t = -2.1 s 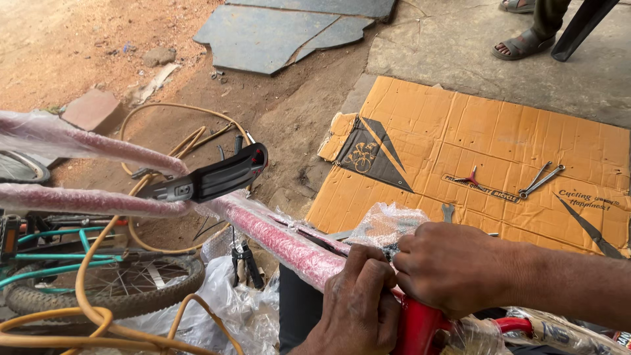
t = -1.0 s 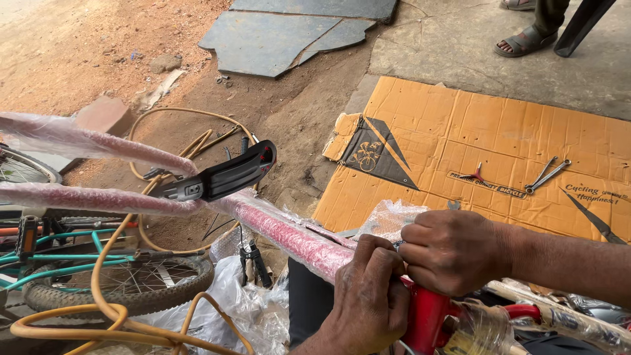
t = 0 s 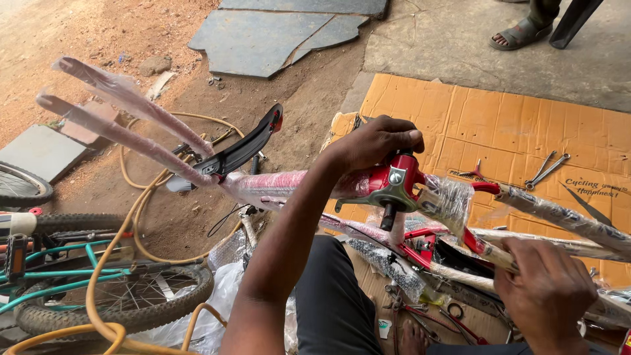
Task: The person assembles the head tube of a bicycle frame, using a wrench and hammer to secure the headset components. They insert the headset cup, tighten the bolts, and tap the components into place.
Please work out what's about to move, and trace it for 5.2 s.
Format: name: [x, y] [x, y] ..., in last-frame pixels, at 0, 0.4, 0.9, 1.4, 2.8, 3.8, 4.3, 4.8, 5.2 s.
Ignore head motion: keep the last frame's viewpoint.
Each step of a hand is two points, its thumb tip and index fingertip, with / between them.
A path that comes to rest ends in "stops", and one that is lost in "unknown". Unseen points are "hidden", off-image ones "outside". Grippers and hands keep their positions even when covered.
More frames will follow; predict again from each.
red bicycle frame in plastic wrap: [394, 182] [421, 145] [425, 134] [416, 137] [410, 139] [410, 139] [410, 139] [410, 169] [393, 212]
red-handled pliers: [419, 314] [419, 314] [419, 314] [400, 300] [381, 273] [367, 236] [495, 279] [530, 295] [557, 209]
left hand: [420, 132]/[420, 150] [442, 98]/[427, 122] [417, 97]/[417, 108] [378, 101]/[360, 119] [358, 193]/[347, 180] [361, 223]/[366, 232] [394, 152]/[386, 158] [433, 123]/[428, 142] [411, 154]/[411, 181]
right hand: [497, 261]/[513, 244] [521, 188]/[538, 188] [454, 244]/[456, 244] [381, 306]/[394, 292] [384, 250]/[381, 249] [382, 273]/[384, 259] [503, 278]/[482, 266] [605, 242]/[562, 230] outside

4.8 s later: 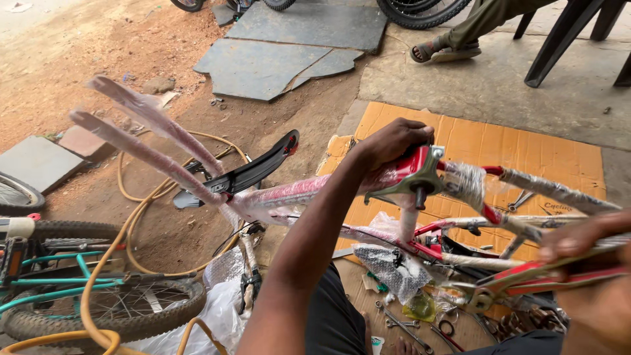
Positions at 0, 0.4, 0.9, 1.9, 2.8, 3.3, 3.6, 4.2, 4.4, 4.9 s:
red bicycle frame in plastic wrap: [414, 170] [401, 208] [395, 201] [406, 180] [406, 180] [408, 189] [401, 194] [408, 172] stops
red-handled pliers: [537, 276] [560, 189] [509, 144] [366, 101] [354, 120] [442, 129] [494, 134] [536, 124] [566, 130] [385, 70]
left hand: [433, 128]/[428, 146] [414, 156]/[414, 182] [409, 160]/[422, 172] [378, 123]/[388, 128] [380, 150]/[391, 141] [431, 148]/[422, 169] [426, 155]/[403, 171] [529, 188]/[503, 176] [540, 192]/[522, 176] [416, 109]/[420, 112]
right hand: [603, 226]/[562, 218] outside [604, 143]/[528, 97] [288, 68]/[292, 90] [318, 105]/[317, 98] unknown

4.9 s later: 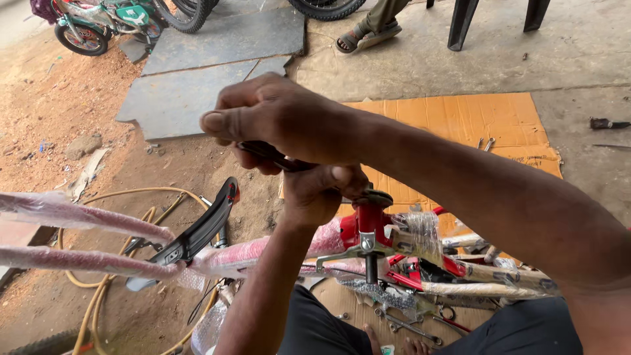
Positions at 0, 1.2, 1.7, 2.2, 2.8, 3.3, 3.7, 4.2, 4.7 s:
red bicycle frame in plastic wrap: [367, 229] [367, 229] [367, 231] [368, 205] [345, 203] [345, 203] [345, 203] [345, 203] [358, 242]
red-handled pliers: [296, 166] [440, 166] hidden hidden hidden [442, 335] stops
black lock ring: [447, 314] [447, 314] [447, 314] [447, 314] hidden hidden hidden outside [382, 157]
left hand: [346, 173]/[351, 169] [318, 274]/[312, 268] [469, 258]/[465, 256] [467, 225]/[466, 218] [365, 263]/[363, 260] [401, 291]/[394, 287] [401, 286]/[398, 278] [310, 189]/[310, 183] [362, 202]/[366, 188]
right hand: [232, 125]/[245, 149] [564, 80]/[488, 75] unknown

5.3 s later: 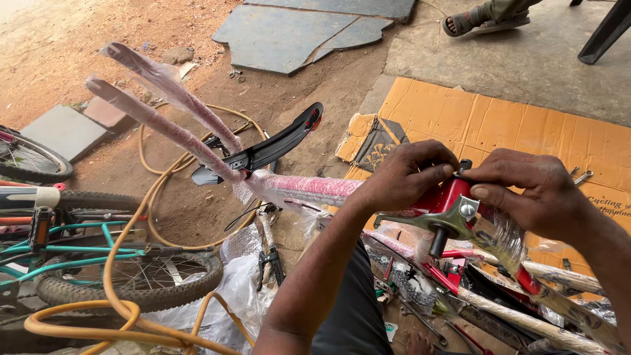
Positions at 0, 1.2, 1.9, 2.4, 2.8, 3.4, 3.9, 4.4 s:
black lock ring: [463, 175] [458, 167] [457, 165] [457, 173] [460, 173] [461, 176] [457, 184] [452, 181]
left hand: [454, 170]/[458, 165] [451, 176]/[454, 171] [448, 173]/[451, 169] [447, 174]/[452, 170] [449, 176]/[451, 171] [448, 176]/[452, 172] [446, 178]/[448, 173] [438, 173]/[442, 172]
right hand: [482, 193]/[472, 182] [459, 171]/[433, 160] [453, 170]/[432, 159] [466, 172]/[434, 154] [463, 174]/[440, 163] [465, 171]/[432, 156] [458, 163]/[430, 162] [455, 176]/[428, 161]

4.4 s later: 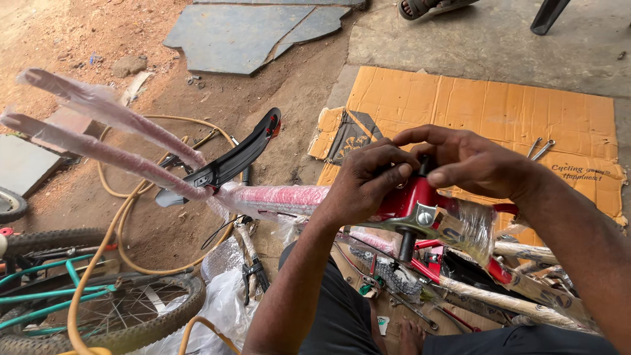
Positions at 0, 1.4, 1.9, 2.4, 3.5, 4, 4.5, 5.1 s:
red bicycle frame in plastic wrap: [414, 202] [399, 200] [404, 203] [418, 198] [435, 205] [421, 209] [405, 182] [416, 100]
left hand: [408, 167]/[411, 165] [393, 151]/[390, 147] [397, 152]/[391, 148] [400, 150]/[395, 145] [406, 155]/[403, 148] [385, 151]/[385, 147] [392, 162]/[386, 160] [511, 211]/[516, 199]
right hand: [425, 168]/[397, 154] [408, 153]/[394, 168] [407, 162]/[394, 165] [421, 166]/[398, 165] [445, 191]/[425, 185] [448, 188]/[427, 166] [522, 251]/[522, 237] [598, 199]/[630, 185]

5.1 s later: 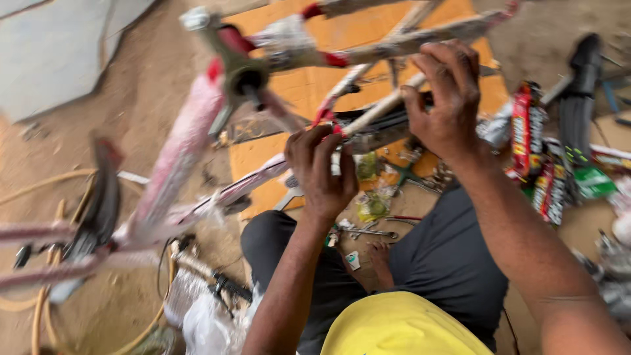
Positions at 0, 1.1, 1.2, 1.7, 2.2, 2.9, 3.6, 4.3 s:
red bicycle frame in plastic wrap: [237, 69] [341, 105] stops
wooden-handled hammer: hidden [488, 142] [488, 142] [488, 142] [450, 139] [458, 172] [434, 181] [268, 15]
steel punch: hidden hidden hidden [455, 139] [432, 132] [143, 172] [260, 145] [192, 266]
left hand: [343, 142]/[335, 131] [477, 129]/[472, 126] [477, 129]/[472, 128] [462, 148]/[456, 148] [455, 139]/[445, 146] [208, 174]/[210, 161] [275, 161]/[282, 160] [208, 272]/[214, 252]
right hand: [407, 88]/[414, 65] [548, 105]/[550, 107] [554, 100]/[552, 107] [538, 103]/[546, 105] [462, 128]/[457, 121] [446, 172]/[448, 175] [412, 199]/[408, 177] [214, 68]/[233, 64]

